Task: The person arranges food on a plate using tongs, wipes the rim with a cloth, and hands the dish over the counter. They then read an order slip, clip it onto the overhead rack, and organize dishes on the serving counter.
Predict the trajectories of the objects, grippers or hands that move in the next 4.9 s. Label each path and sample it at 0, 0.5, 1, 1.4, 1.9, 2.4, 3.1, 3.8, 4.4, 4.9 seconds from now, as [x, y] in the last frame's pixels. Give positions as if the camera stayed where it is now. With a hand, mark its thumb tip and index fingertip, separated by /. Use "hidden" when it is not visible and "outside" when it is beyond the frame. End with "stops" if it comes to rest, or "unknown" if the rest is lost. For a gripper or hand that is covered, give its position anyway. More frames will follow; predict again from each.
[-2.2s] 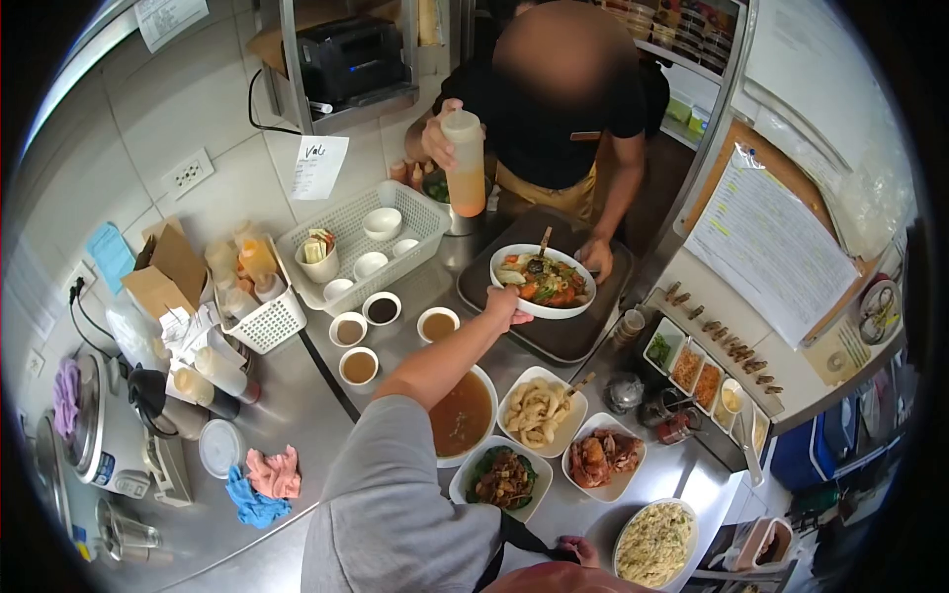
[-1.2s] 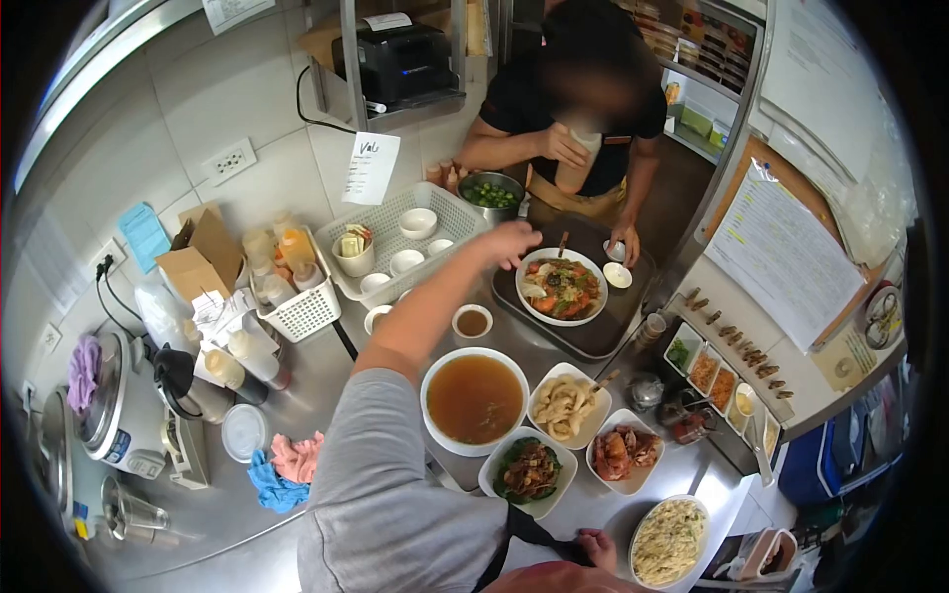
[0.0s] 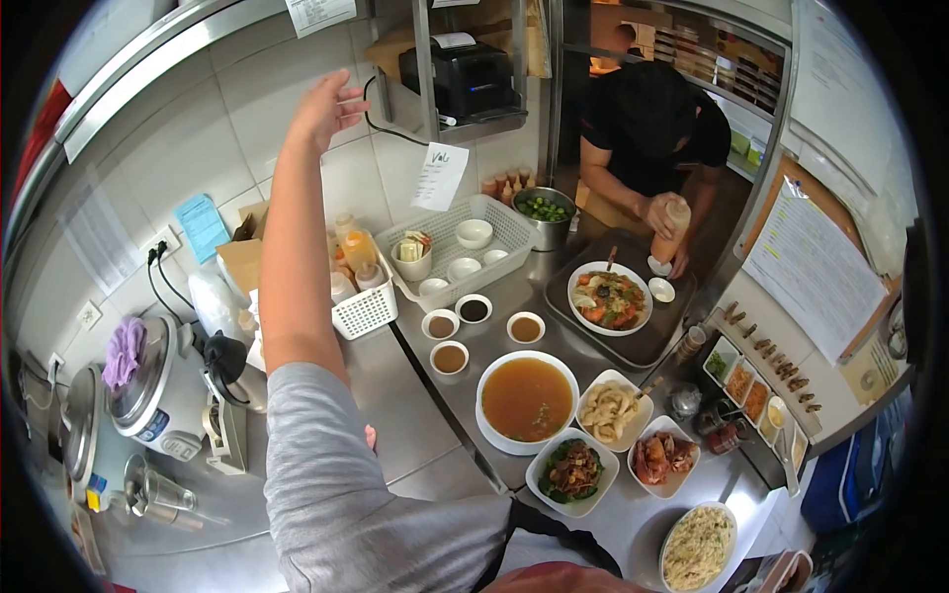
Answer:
white printed order slip: [454, 40] [454, 40] [450, 39] [451, 37] [474, 39] [492, 58] [587, 257] [586, 426] [579, 441] [581, 448]
white printed order slip: hidden hidden hidden hidden hidden [488, 36] [552, 191] [622, 363] [618, 381] [627, 389]
left hand: [347, 72]/[349, 76] [406, 70]/[404, 75] [486, 54]/[468, 38] [448, 44]/[432, 47] [455, 44]/[452, 44] [469, 61]/[467, 61] [551, 265]/[551, 263] [563, 422]/[567, 424] [561, 446]/[580, 434] [563, 438]/[577, 442]
right hand: [615, 560]/[609, 564] [620, 547]/[614, 550] [628, 535]/[622, 538] [629, 525]/[622, 531] [627, 531]/[621, 536] [622, 556]/[616, 559] [637, 382]/[648, 340] [619, 387]/[610, 372] [615, 406]/[606, 392] [631, 401]/[620, 389]

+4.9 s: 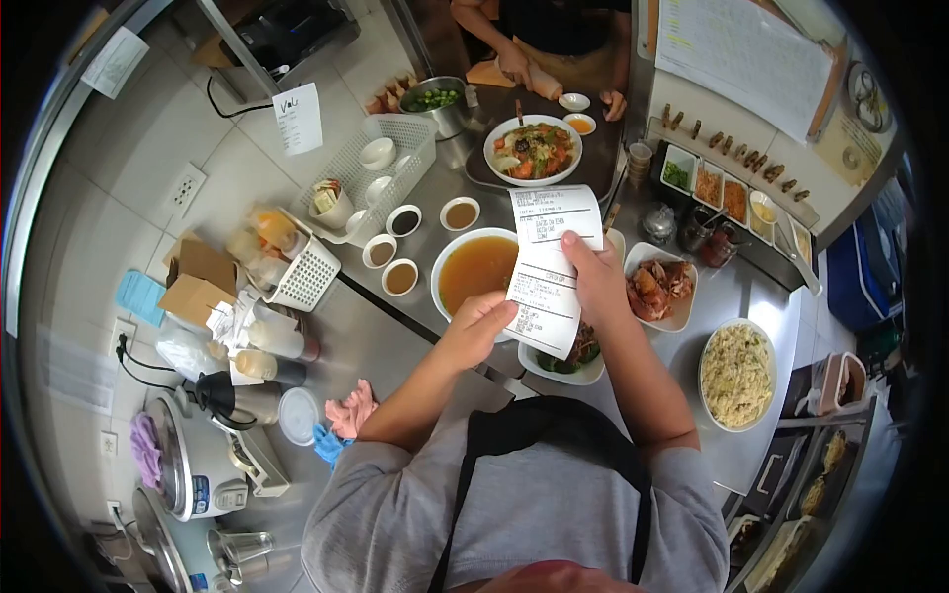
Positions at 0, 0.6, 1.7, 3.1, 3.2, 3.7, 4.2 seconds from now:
white printed order slip: [543, 308] [549, 300] [551, 298] [100, 129] [85, 130] [75, 124] [79, 117]
white printed order slip: [556, 222] [560, 218] [571, 224] [607, 243] [612, 242] [648, 278] [652, 294]
left hand: [512, 305]/[533, 303] [526, 311]/[543, 306] [531, 312]/[543, 308] [95, 150]/[102, 138] [79, 148]/[86, 137] [61, 136]/[67, 145] [54, 131]/[64, 142]
right hand: [565, 234]/[550, 227] [570, 243]/[564, 221] [581, 254]/[575, 234] [624, 256]/[616, 244] [629, 258]/[623, 245] [661, 291]/[658, 278] [664, 307]/[661, 294]

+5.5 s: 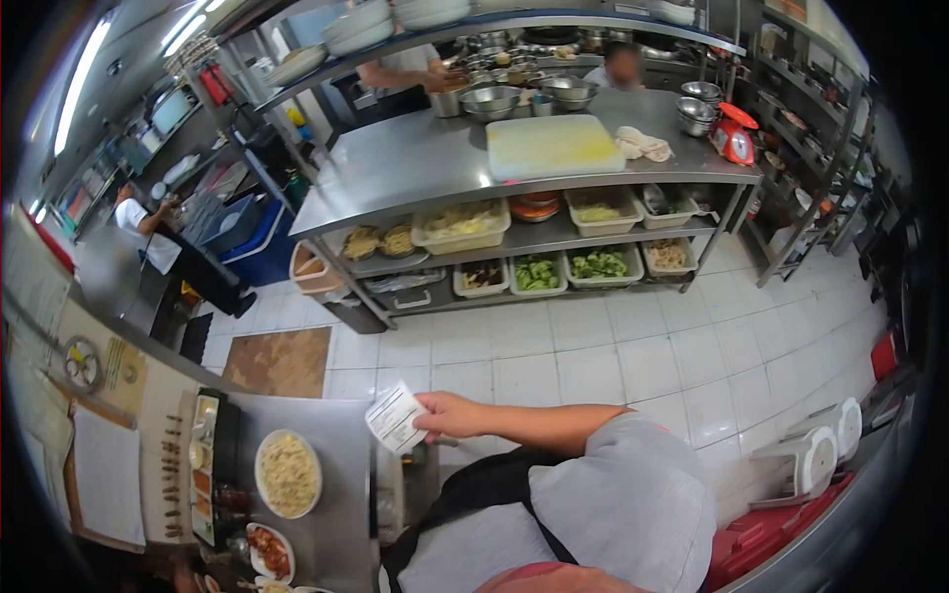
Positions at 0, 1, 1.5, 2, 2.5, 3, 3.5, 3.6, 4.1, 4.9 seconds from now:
white printed order slip: [397, 418] [704, 211] [767, 220] [818, 231] [844, 224] [859, 240] [872, 210] [870, 198] [868, 130] [846, 68]
left hand: [223, 577]/[223, 575] [602, 192]/[604, 194] [756, 208]/[759, 214] [815, 225]/[816, 233] [841, 215]/[842, 220] [849, 168]/[844, 152] [842, 150]/[838, 141] stops
right hand: [434, 410]/[416, 401] [712, 220]/[708, 211] [773, 227]/[772, 220] [825, 241]/[822, 234] [848, 233]/[847, 228] [862, 248]/[861, 245] [875, 218]/[874, 213] [874, 206]/[872, 200] [871, 138]/[872, 133] unknown

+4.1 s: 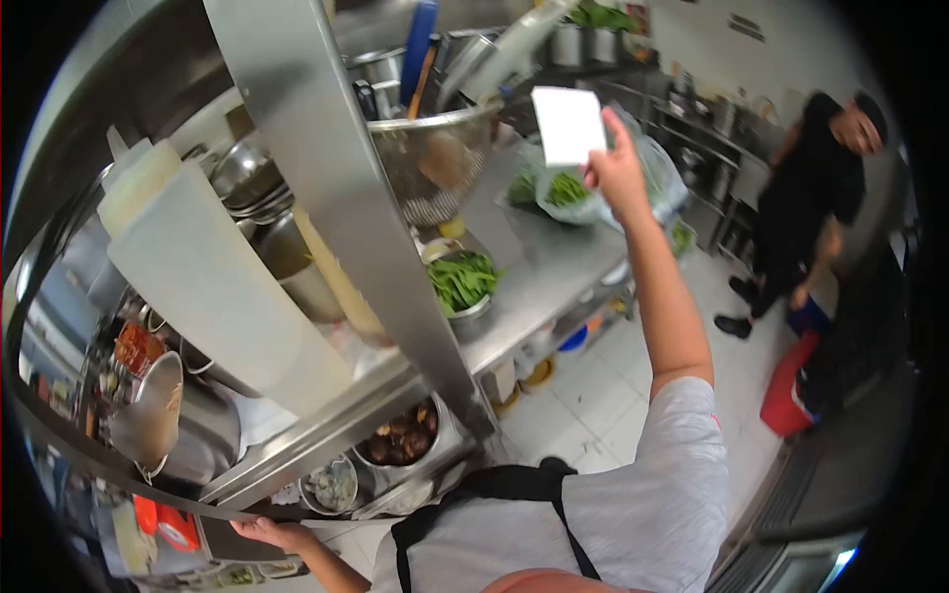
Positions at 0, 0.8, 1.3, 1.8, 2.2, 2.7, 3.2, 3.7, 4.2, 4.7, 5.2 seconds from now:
white printed order slip: [569, 126] outside hidden hidden hidden hidden hidden hidden hidden hidden hidden
left hand: [255, 520]/[228, 505] [251, 516]/[227, 510] [257, 515]/[234, 508] [309, 537]/[285, 525] outside outside outside unknown
right hand: [590, 154]/[603, 114] outside outside [353, 536]/[310, 542] outside unknown

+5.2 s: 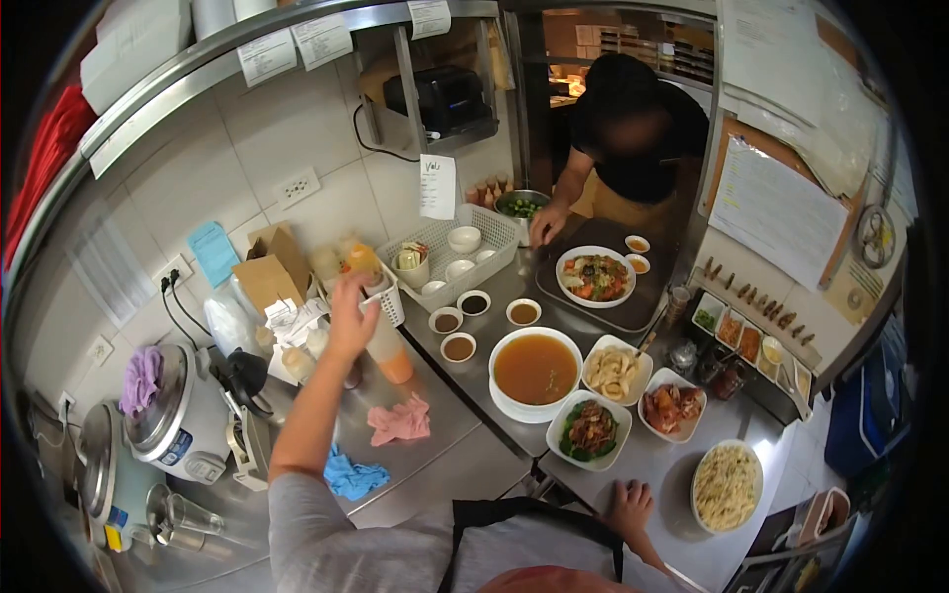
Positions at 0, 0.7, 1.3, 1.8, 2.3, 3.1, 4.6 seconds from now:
white printed order slip: [429, 18] [423, 37] [413, 48] [430, 87] [594, 380] [559, 551] hidden
left hand: [373, 303]/[364, 275] [426, 47]/[416, 40] [398, 61]/[400, 56] [410, 115]/[416, 99] [560, 400]/[574, 382] [541, 538]/[553, 515] unknown
right hand: [608, 508]/[619, 487] [623, 481]/[631, 473] [622, 489]/[629, 481] [616, 493]/[619, 480] [598, 516]/[620, 480] [566, 554]/[550, 541] unknown

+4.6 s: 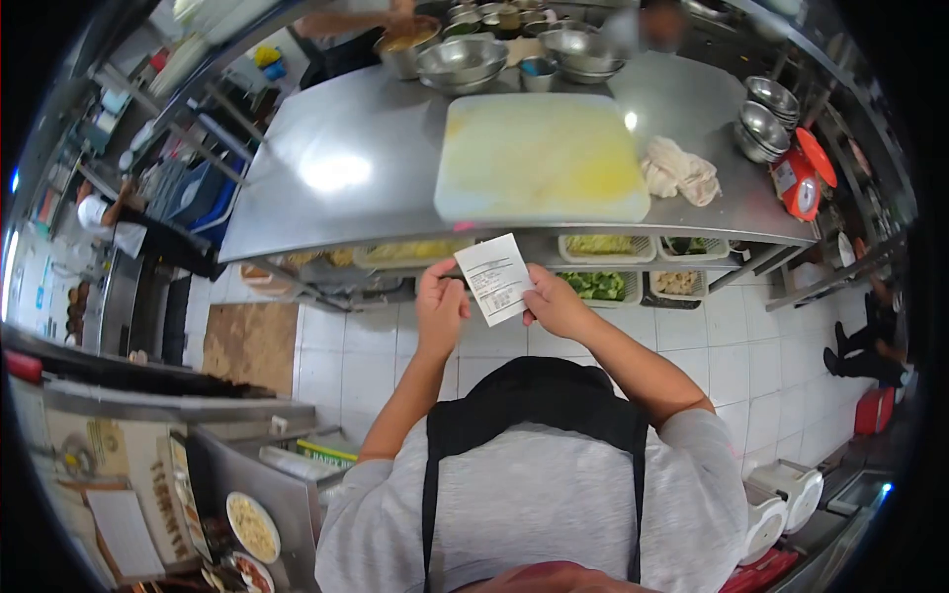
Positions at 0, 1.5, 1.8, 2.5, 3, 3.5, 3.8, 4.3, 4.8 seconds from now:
pink cloth: outside outside outside outside outside outside outside outside [289, 592]
left hand: [458, 285]/[455, 265] [494, 289]/[515, 259] [463, 504]/[502, 447] [427, 591]/outside outside outside outside outside outside
right hand: [527, 293]/[512, 280] [565, 288]/[514, 251] [529, 500]/[451, 505] outside outside outside outside outside outside

